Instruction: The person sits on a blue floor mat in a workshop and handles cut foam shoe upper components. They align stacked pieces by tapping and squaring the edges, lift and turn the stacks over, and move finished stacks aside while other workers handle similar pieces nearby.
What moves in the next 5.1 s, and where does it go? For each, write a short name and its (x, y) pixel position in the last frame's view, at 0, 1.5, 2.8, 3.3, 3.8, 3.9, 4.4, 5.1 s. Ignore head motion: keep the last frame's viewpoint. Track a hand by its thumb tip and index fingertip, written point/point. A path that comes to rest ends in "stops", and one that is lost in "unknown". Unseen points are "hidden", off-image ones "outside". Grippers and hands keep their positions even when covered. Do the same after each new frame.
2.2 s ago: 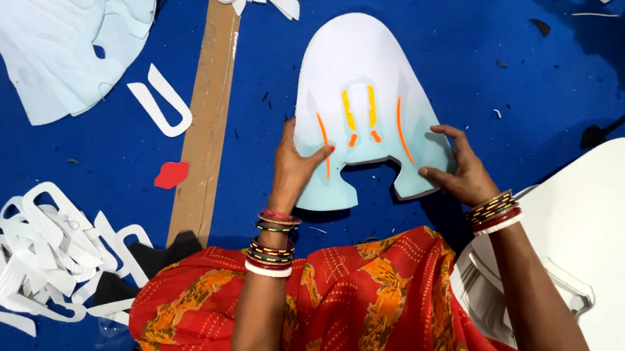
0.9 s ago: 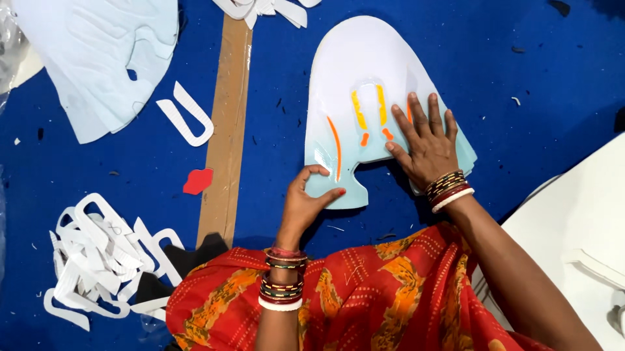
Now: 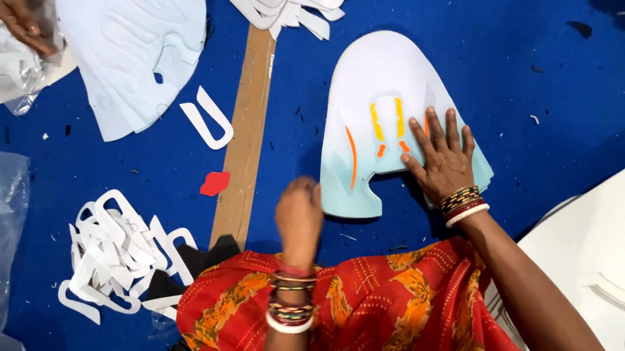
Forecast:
white and teal shoe upper with orange stripes: (393, 121) (393, 121) (389, 96) (410, 116) (410, 116) (410, 116) hidden hidden
cream foam shoe upper sheet: (581, 258) (581, 258) (581, 258) outside outside outside (400, 120) (408, 110)
left hand: (326, 187)/(317, 189) (374, 156)/(356, 121) (364, 157)/(323, 108) (374, 162)/(340, 118) (405, 191)/(382, 142) (442, 216)/(430, 152) (346, 151)/(328, 124) (331, 153)/(302, 138)
right hand: (403, 157)/(412, 121) (386, 90)/(383, 55) (451, 120)/(477, 84) unknown

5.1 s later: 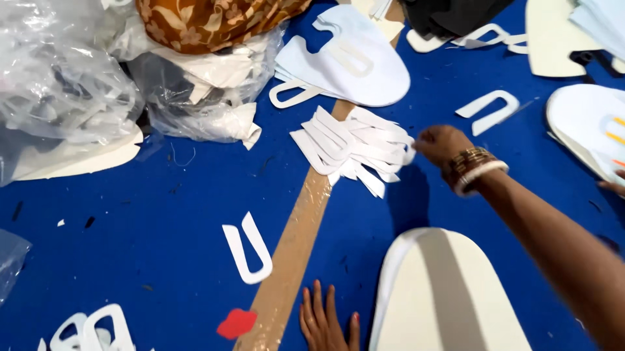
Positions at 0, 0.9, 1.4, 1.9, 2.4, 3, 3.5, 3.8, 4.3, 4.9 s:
bunch of pale blue shoe uppers: (344, 59) (353, 34) (422, 186) (546, 239) outside (294, 295) (281, 309) (282, 309) stops
white U-shaped cutout: (293, 94) hidden hidden (296, 203) (278, 138) stops
left hand: (354, 313)/(328, 287) (337, 316)/(333, 310) (330, 317)/(290, 289) (303, 228)/(291, 222) (312, 288)/(314, 273) outside/(259, 333) outside outside/(256, 350) outside outside
right hand: (414, 146)/(423, 142) (403, 7)/(401, 4) (546, 138)/(530, 99) unknown

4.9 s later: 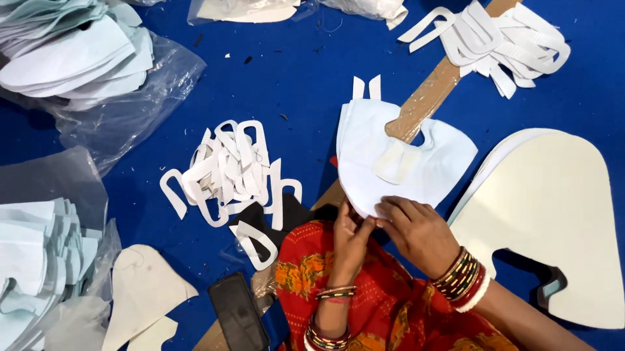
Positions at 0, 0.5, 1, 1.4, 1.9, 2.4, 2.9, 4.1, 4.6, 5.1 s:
bunch of pale blue shoe uppers: (400, 162) (348, 196) (317, 222) (284, 215) stops
white and teal shoe upper with orange stripes: hidden (425, 80) outside (436, 240) (343, 186) (412, 212) (495, 224) (484, 218) (482, 220) (493, 220)
left hand: (375, 216)/(361, 189) (297, 251)/(286, 226) (268, 259)/(234, 236) (433, 258)/(397, 181) (343, 236)/(334, 214) (431, 261)/(420, 247) (468, 226)/(466, 204) (466, 225)/(454, 203) (465, 226)/(456, 204) (451, 248)/(453, 214)
right hand: (385, 220)/(386, 205) outside outside outside (499, 292)/(578, 255) (502, 276)/(576, 242) (571, 285)/(559, 249) (534, 255)/(559, 240) (529, 255)/(555, 240) (547, 289)/(558, 264)

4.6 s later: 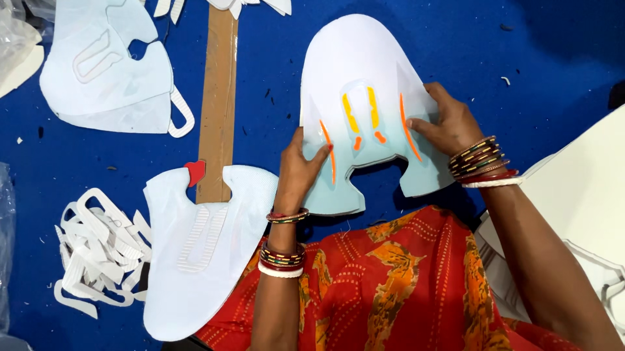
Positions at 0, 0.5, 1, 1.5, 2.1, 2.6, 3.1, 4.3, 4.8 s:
white and teal shoe upper with orange stripes: (363, 113) (366, 110) (367, 110) (365, 113) (373, 122) stops
cream foam shoe upper sheet: (581, 195) (581, 195) (581, 195) (581, 195) (581, 195) (581, 195) (581, 195) outside (565, 184)
left hand: (332, 145)/(315, 128) (330, 177)/(313, 143) (334, 186)/(324, 160) (330, 187)/(323, 163) (314, 202)/(297, 204) (359, 152)/(325, 120) (366, 159)/(316, 117) (342, 146)/(305, 117) (318, 164)/(304, 137)
right hand: (408, 123)/(424, 88) (433, 148)/(434, 113) (429, 164)/(431, 149) (429, 167)/(433, 154) (454, 184)/(473, 173) (414, 155)/(445, 112) (351, 74)/(344, 41) outside unknown

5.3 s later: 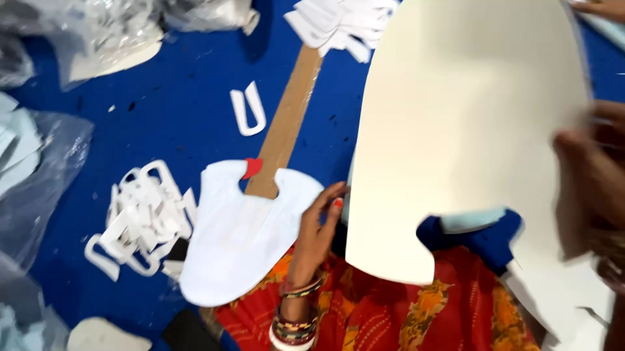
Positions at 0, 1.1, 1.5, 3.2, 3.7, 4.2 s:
bunch of pale blue shoe uppers: (244, 229) (264, 203) (263, 203) (254, 252) stops
cream foam shoe upper sheet: (469, 137) (445, 148) stops
white and teal shoe upper with orange stripes: hidden hidden hidden (197, 8) (384, 255) (447, 136)
left hand: (337, 203)/(339, 184) (255, 261)/(258, 258) (261, 252)/(260, 251) outside/(187, 347) (303, 272)/(254, 234) (411, 242)/(413, 220)
right hand: (529, 127)/(549, 108) (250, 268)/(249, 257) (262, 265)/(256, 250) (259, 41)/(248, 9) (414, 231)/(410, 192) (577, 123)/(478, 78)

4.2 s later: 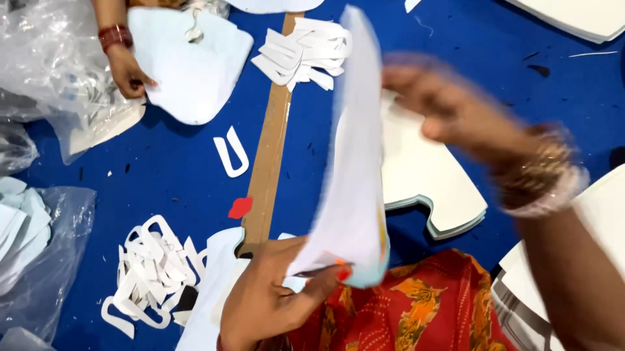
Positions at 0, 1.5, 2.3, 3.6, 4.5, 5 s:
white and teal shoe upper with orange stripes: (352, 166) (393, 161) stops
left hand: (336, 268)/(340, 246) (368, 190)/(349, 170) (367, 193)/(349, 172) (369, 190)/(348, 171) (371, 215)/(335, 170) (367, 233)/(361, 217)
right hand: (426, 144)/(369, 110) (431, 161)/(440, 143) (429, 163)/(439, 142) (444, 193)/(458, 149) (422, 183)/(429, 151) (420, 185)/(426, 154)

